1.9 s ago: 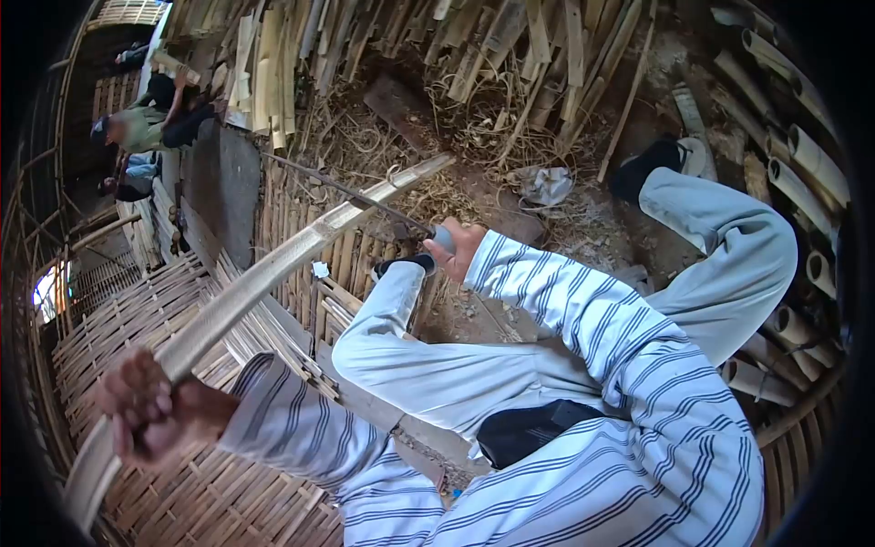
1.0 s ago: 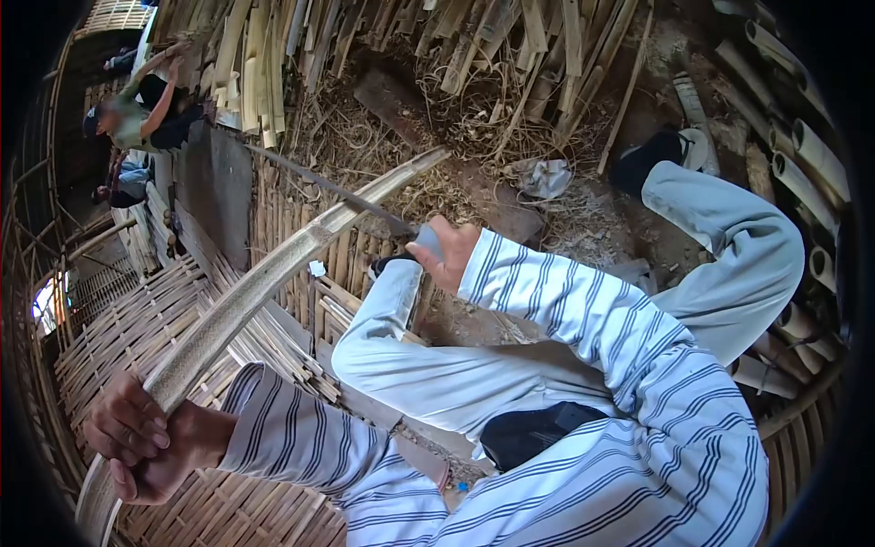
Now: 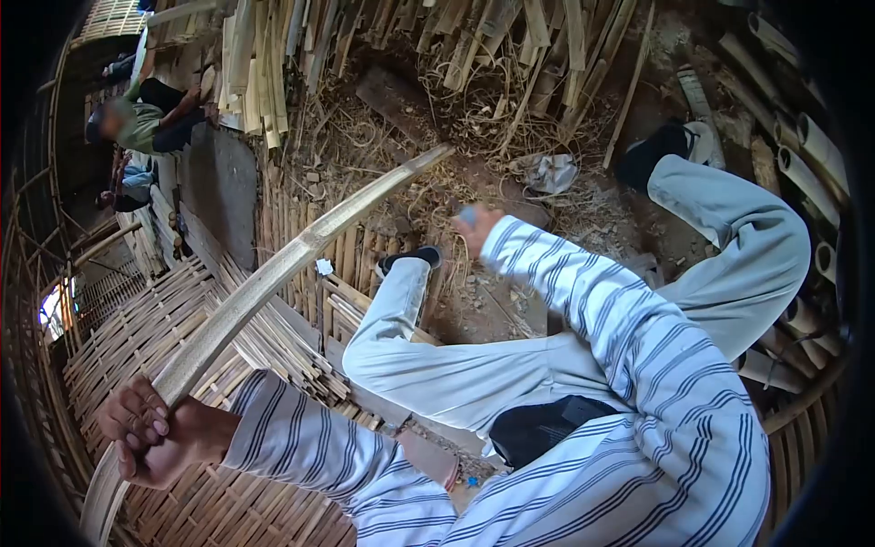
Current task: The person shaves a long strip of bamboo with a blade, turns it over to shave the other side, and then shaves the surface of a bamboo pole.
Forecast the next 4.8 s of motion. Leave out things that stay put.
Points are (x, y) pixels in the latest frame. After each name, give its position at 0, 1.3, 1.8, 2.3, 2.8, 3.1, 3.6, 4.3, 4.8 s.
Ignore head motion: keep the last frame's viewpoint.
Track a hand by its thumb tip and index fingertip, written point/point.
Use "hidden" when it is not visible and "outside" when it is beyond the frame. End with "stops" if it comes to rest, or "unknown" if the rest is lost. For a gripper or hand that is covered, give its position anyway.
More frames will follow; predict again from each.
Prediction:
pale shaved bamboo strip: (254, 294) (200, 401) (234, 414) (241, 344) (237, 307) (245, 295) (239, 297) (231, 309) (229, 327)
machete with pale blue handle: (429, 185) (363, 248) (424, 200) (465, 184) (420, 191) (401, 192) (400, 172) (380, 196) (419, 185)
left hand: (121, 442)/(137, 446) (72, 476)/(84, 451) (133, 510)/(174, 510) (102, 470)/(138, 475) (68, 399)/(98, 416) (72, 397)/(98, 413) (69, 392)/(93, 400) (91, 392)/(110, 394) (96, 408)/(117, 411)
right hand: (457, 219)/(476, 212) (411, 302)/(433, 288) (453, 240)/(473, 239) (479, 216)/(490, 217) (445, 239)/(466, 228) (438, 242)/(459, 225) (416, 215)/(438, 206) (409, 247)/(431, 238) (428, 234)/(449, 224)

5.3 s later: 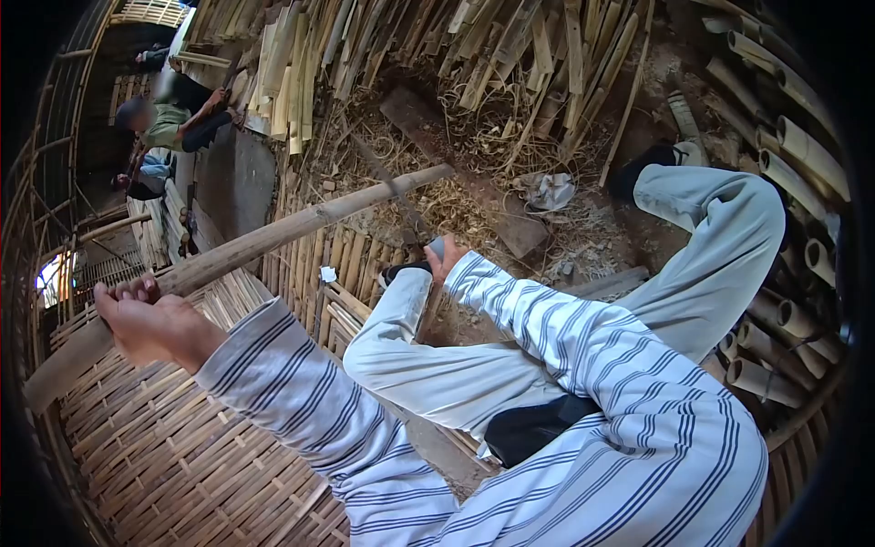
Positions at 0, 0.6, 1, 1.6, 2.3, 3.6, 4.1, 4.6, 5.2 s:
pale shaved bamboo strip: (246, 249) (232, 243) (213, 267) (217, 276) (231, 259) (274, 249) (287, 250) (290, 251) (313, 281)
machete with pale blue handle: (403, 204) (445, 194) (372, 183) (329, 215) (387, 195) (480, 204) (405, 199) (418, 199) (391, 219)
left hand: (102, 285)/(121, 296) (92, 272)/(113, 284) (90, 288)/(114, 297) (94, 298)/(119, 303) (83, 284)/(111, 301) (126, 359)/(144, 369) (139, 357)/(140, 341) (144, 356)/(147, 352) (185, 405)/(195, 410)
right hand: (426, 252)/(446, 243) (454, 239)/(471, 239) (392, 230)/(405, 235) (373, 272)/(394, 263) (419, 246)/(441, 243) (488, 233)/(503, 235) (439, 237)/(454, 232) (451, 237)/(466, 231) (432, 256)/(451, 249)

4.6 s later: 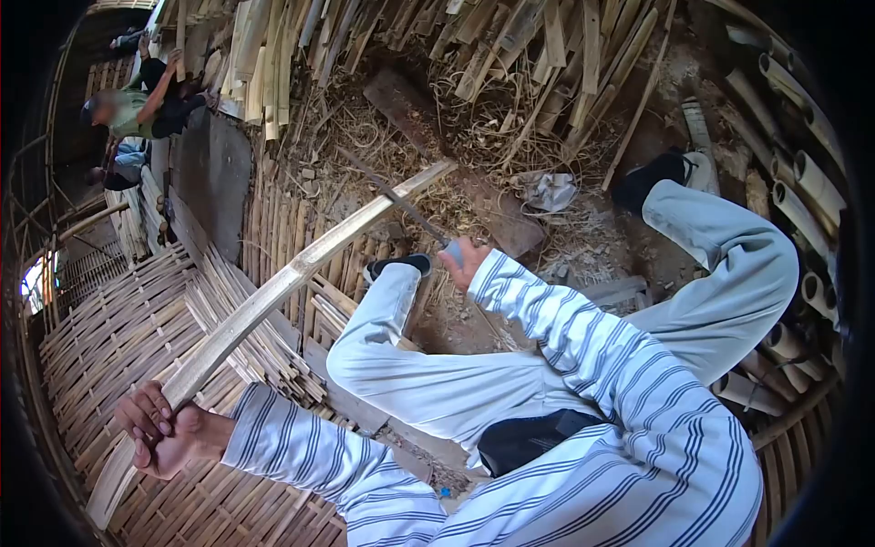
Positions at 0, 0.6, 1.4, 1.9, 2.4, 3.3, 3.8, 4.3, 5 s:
pale shaved bamboo strip: (269, 295) (300, 331) (325, 327) (325, 312) (327, 304) (323, 309) (335, 302) (327, 298) (298, 353)
machete with pale blue handle: (409, 209) (381, 242) (425, 202) (435, 198) (456, 187) (369, 224) (419, 202) (485, 169) (475, 182)
left hand: (139, 441)/(140, 431) (192, 482)/(201, 481) (220, 493)/(227, 491) (210, 491)/(218, 491) (198, 487)/(213, 487) (215, 519)/(210, 501) (226, 527)/(219, 508) (205, 523)/(206, 505) (216, 521)/(212, 501)
right hand: (446, 254)/(462, 244) (429, 286)/(448, 273) (455, 235)/(475, 224) (457, 231)/(476, 219) (478, 214)/(495, 203) (425, 254)/(441, 240) (455, 227)/(474, 221) (510, 190)/(528, 177) (506, 205)/(522, 192)

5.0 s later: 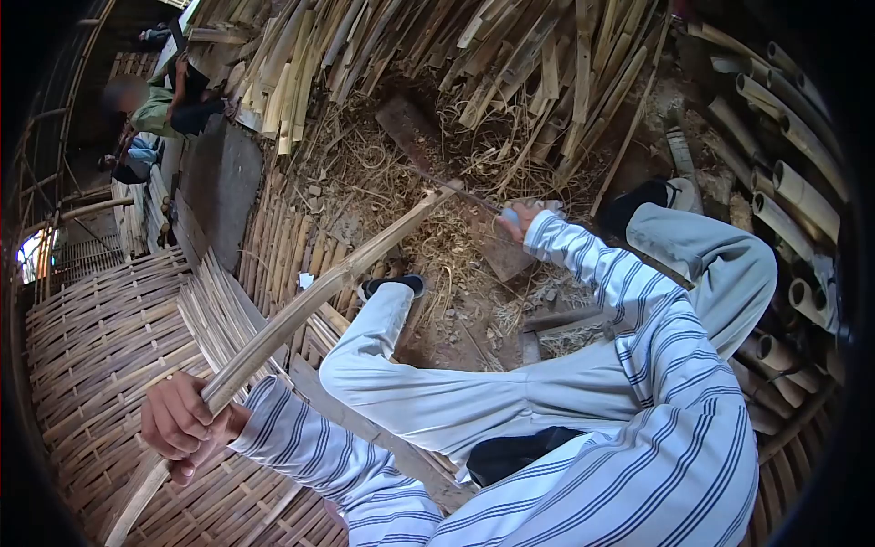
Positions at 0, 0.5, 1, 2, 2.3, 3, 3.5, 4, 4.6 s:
pale shaved bamboo strip: (298, 312) (292, 320) (260, 317) (217, 269) (210, 257) (188, 228) (197, 226) (185, 240) (204, 280)
machete with pale blue handle: (472, 198) (500, 200) (509, 209) (516, 186) (526, 184) (531, 183) (538, 184) (527, 181) (560, 185)
left hand: (180, 470)/(180, 451) (179, 469)/(180, 451) (166, 451)/(161, 434) (100, 341)/(125, 310) (85, 344)/(102, 305) (53, 315)/(71, 224) (125, 245)/(94, 238) (136, 290)/(63, 267) (46, 362)/(52, 385)
right hand: (499, 218)/(514, 210) (524, 219)/(539, 208) (510, 232)/(531, 220) (517, 238)/(526, 256) (524, 242)/(533, 250) (526, 250)/(539, 258) (530, 249)/(541, 256) (528, 262)/(538, 256) (539, 239)/(548, 238)

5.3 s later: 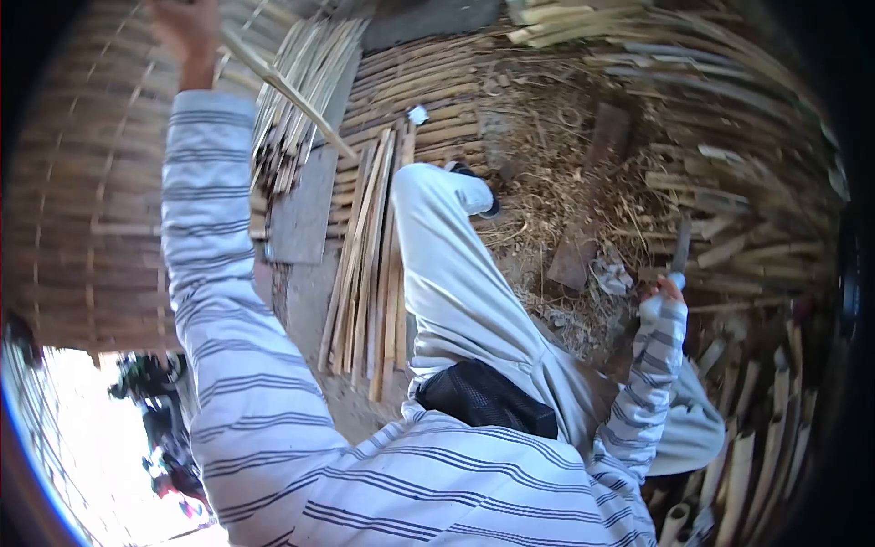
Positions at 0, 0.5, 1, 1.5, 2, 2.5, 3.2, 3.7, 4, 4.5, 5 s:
pale shaved bamboo strip: (269, 75) (332, 161) (351, 269) (352, 264) (352, 264) (352, 264) hidden hidden hidden hidden hidden
machete with pale blue handle: (681, 257) (664, 268) (639, 272) hidden hidden hidden (801, 402) (814, 366) (813, 370) (806, 369) (803, 376)
rough grey bamboo strip: hidden hidden hidden hidden hidden hidden hidden (744, 211) (759, 219) (770, 247) (735, 212)
left hand: outside (319, 200)/(306, 190) (345, 246)/(338, 232) (373, 257)/(363, 249) (369, 216)/(366, 210) (632, 123)/(631, 110) (692, 213)/(690, 194) (713, 221)/(714, 205) (721, 220)/(723, 206) (728, 260)/(724, 258) (643, 198)/(643, 179)
right hand: (663, 276)/(662, 281) (652, 280)/(652, 287) (637, 268)/(637, 278) (623, 252)/(623, 262) (664, 246)/(663, 257) (738, 258)/(733, 270) (804, 390)/(797, 386) (810, 353)/(803, 354) (809, 351)/(804, 352) (803, 346)/(795, 353) (803, 344)/(792, 351)

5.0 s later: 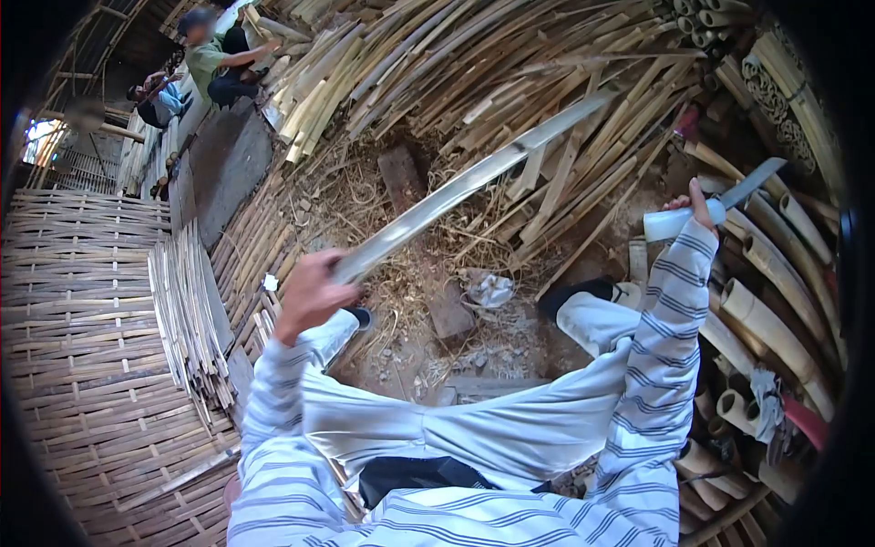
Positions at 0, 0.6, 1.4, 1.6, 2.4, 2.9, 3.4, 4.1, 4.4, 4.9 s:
machete with pale blue handle: (725, 202) (698, 216) (673, 217) (671, 220) (661, 212) (553, 247) (432, 248) (456, 257) (412, 254) (365, 247)
rough grey bamboo strip: (472, 179) (312, 303) (229, 266) (210, 263) (213, 220) (222, 208) (217, 222) (210, 204) (221, 204) (224, 206)
left hand: (354, 288)/(353, 264) (112, 461)/(88, 422) (50, 364)/(28, 316) unknown
right hand: (693, 177)/(686, 198) (662, 195)/(661, 218) (639, 203)/(639, 221) (638, 203)/(637, 221) (626, 211)/(626, 230) (530, 261)/(538, 272) (452, 281)/(466, 282) (463, 284)/(477, 290) (414, 283)/(426, 287) (397, 285)/(404, 293)

